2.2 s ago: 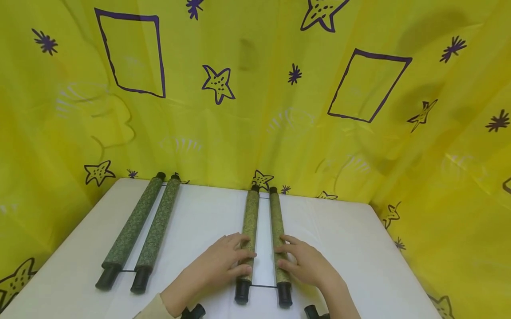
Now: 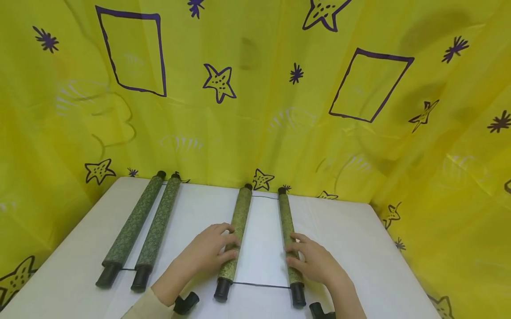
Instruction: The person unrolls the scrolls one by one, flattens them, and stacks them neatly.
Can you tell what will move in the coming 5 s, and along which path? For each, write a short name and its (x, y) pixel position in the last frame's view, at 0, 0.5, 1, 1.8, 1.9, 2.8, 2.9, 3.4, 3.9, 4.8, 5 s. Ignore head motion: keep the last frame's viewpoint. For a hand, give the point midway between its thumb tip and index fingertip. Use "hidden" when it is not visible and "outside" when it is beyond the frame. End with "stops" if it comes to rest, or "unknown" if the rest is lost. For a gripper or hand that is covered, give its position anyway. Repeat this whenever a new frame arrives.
left hand: (242, 251) (241, 248) (236, 246) (229, 241) (229, 239) (220, 238) (219, 238) (215, 235) (214, 238) (211, 242) (207, 242)
right hand: (290, 257) (291, 257) (294, 257) (297, 255) (298, 255) (302, 255) (304, 255) (307, 254) (310, 256) (312, 254) unknown

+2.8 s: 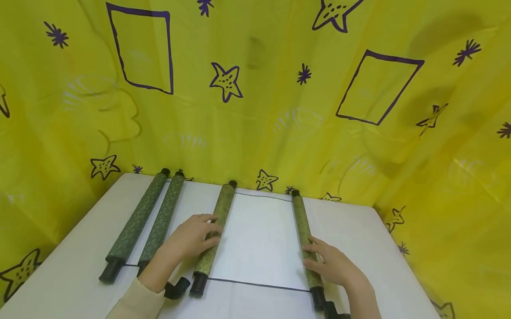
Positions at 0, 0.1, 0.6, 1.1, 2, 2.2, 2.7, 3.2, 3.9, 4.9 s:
left hand: (224, 237) (223, 237) (219, 234) (217, 237) (214, 241) (210, 240) (205, 239) (202, 240) (194, 239) (189, 237)

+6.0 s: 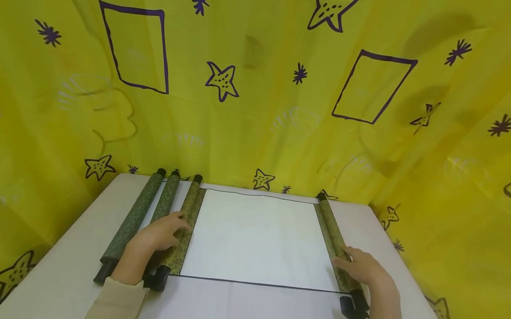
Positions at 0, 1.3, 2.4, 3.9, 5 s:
teal-green patterned scroll: (147, 220) (144, 220) (147, 219) (228, 222) (239, 222)
left hand: (187, 239) (128, 217) (141, 216) (231, 212) (235, 214)
right hand: (340, 254) (203, 239) (154, 213) (237, 214) (252, 219)

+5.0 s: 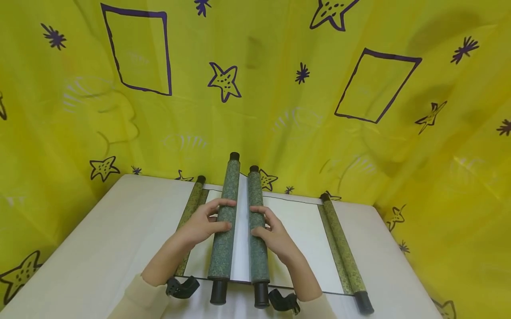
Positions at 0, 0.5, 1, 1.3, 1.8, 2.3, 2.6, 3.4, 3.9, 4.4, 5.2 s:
teal-green patterned scroll: (241, 223) (240, 223) (240, 220) (239, 220) (239, 219) (238, 218) (237, 218) (236, 216) stops
left hand: (237, 215) (235, 213) (232, 211) (230, 210) (230, 209) (227, 206) (225, 205) (222, 202) (220, 201) (218, 200) (214, 198)

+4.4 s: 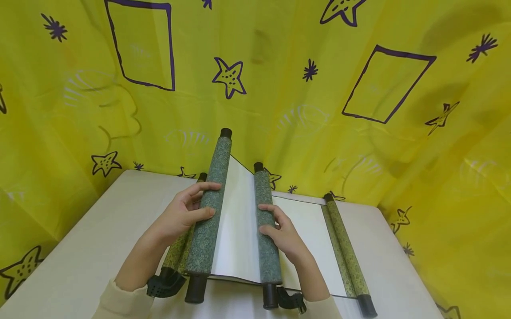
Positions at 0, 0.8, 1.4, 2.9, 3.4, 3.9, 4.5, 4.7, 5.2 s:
left hand: (222, 200) (218, 198) (216, 196) (211, 194) (209, 193) (207, 191) (203, 187) (202, 186) (196, 183)

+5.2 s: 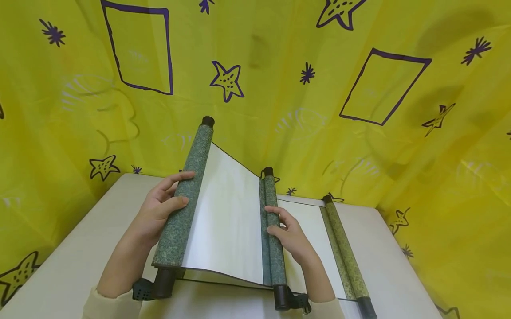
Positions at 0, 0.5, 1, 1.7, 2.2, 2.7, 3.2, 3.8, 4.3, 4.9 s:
teal-green patterned scroll: (229, 213) (228, 212) (231, 213) (245, 222) (249, 226) (250, 227) (248, 227) (244, 228) stops
left hand: (194, 186) (191, 185) (192, 186) (210, 203) (210, 213) (206, 214) (201, 214) (192, 213) stops
right hand: (270, 219) (270, 220) (280, 220) (297, 220) (303, 219) (306, 221) (308, 221) (310, 223) (312, 224) (316, 225)

